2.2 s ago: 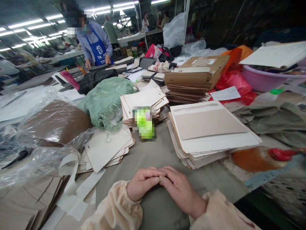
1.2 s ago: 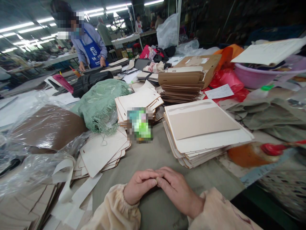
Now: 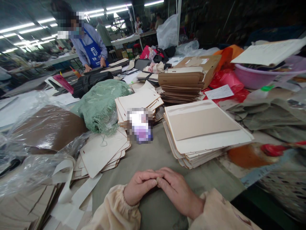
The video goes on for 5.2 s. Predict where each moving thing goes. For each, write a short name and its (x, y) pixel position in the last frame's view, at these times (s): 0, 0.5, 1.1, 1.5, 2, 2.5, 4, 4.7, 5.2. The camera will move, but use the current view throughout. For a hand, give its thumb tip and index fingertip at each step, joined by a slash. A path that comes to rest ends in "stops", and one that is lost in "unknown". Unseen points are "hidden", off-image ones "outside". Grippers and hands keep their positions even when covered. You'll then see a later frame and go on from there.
left hand: (157, 182)/(163, 176) (157, 182)/(163, 177) (156, 183)/(162, 179) (156, 183)/(161, 181) (155, 184)/(161, 182) (155, 184)/(161, 180) (155, 190)/(157, 184) stops
right hand: (158, 179)/(154, 182) (158, 179)/(153, 181) (156, 182)/(153, 181) (156, 182)/(152, 178) (155, 183)/(151, 179) (156, 182)/(152, 179) (153, 186)/(152, 181) stops

